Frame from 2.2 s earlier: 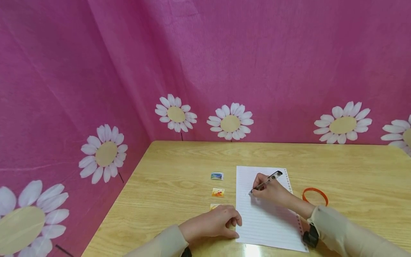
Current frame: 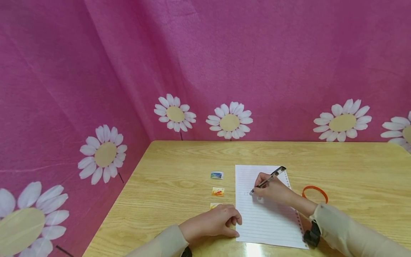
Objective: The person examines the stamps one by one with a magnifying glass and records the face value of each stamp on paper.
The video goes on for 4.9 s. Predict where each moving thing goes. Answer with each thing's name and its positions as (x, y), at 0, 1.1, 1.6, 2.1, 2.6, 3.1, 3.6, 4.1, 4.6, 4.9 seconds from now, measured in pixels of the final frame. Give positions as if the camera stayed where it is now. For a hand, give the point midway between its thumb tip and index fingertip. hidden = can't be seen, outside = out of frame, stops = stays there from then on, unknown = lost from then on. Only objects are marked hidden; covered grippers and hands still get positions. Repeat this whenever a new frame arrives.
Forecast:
black and clear pen: (268, 179) (269, 179) (270, 179) (270, 179) (272, 181) (278, 182) (286, 183) (296, 184) (308, 185) (312, 186)
right hand: (255, 187) (256, 187) (256, 186) (256, 186) (257, 186) (263, 187) (268, 188) (276, 188) (284, 187) (289, 188)

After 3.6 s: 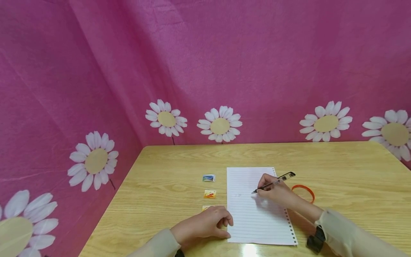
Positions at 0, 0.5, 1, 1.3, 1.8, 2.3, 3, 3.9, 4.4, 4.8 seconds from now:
black and clear pen: (274, 183) (284, 183) (295, 184) (299, 184) (309, 185) (319, 186) (335, 188) (357, 191) (363, 191) (360, 194)
right hand: (258, 188) (265, 187) (273, 186) (278, 187) (284, 187) (292, 188) (305, 187) (323, 188) (328, 184) (325, 183)

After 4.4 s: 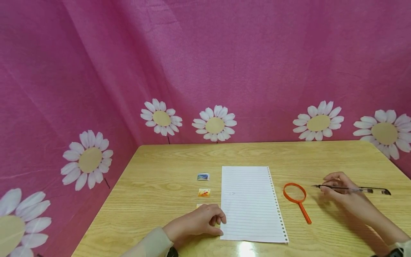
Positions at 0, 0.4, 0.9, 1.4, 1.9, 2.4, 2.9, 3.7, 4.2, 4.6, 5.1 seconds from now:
black and clear pen: (352, 188) (349, 192) (347, 197) (342, 207) (334, 205) (324, 208) (324, 209) (318, 206) stops
left hand: (225, 225) (225, 224) (225, 225) (226, 225) (225, 224) (225, 224) (225, 224) (204, 187) (203, 185) (203, 187) (203, 189)
right hand: (319, 182) (317, 181) (323, 180) (327, 180) (318, 180) (308, 184) (305, 186) (302, 193) (300, 201) (300, 206) (302, 206)

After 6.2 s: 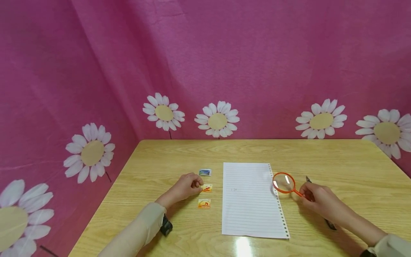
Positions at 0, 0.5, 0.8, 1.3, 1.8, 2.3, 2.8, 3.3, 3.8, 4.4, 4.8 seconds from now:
orange magnifying glass: (290, 188) (284, 187) (280, 187) (271, 187) (264, 186) (259, 188) (253, 187) (249, 187) (244, 187) (240, 187) (235, 187)
right hand: (297, 194) (291, 193) (288, 192) (280, 190) (274, 190) (269, 189) (264, 189) (261, 189) (255, 189) (250, 188) (246, 188)

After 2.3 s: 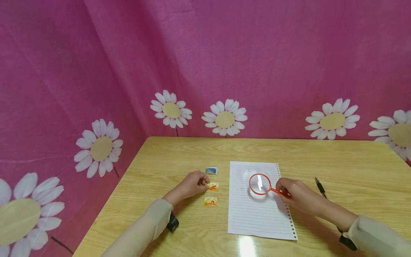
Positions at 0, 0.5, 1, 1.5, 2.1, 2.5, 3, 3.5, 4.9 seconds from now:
orange magnifying glass: (266, 188) (260, 187) (256, 187) (251, 187) (246, 186) (242, 186) (237, 187) (231, 186) (228, 188)
right hand: (277, 190) (272, 190) (268, 189) (262, 189) (258, 188) (253, 187) (248, 187) (243, 186) (239, 188)

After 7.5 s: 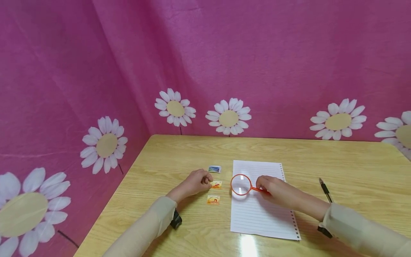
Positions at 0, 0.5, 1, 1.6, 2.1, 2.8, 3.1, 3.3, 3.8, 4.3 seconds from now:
orange magnifying glass: (248, 187) (253, 187) (259, 187) (267, 187) (276, 188) (286, 190) (288, 190) (292, 190) (299, 192) (305, 192)
right hand: (259, 188) (265, 188) (271, 189) (279, 190) (287, 191) (296, 192) (299, 193) (302, 194) (307, 196) (313, 198)

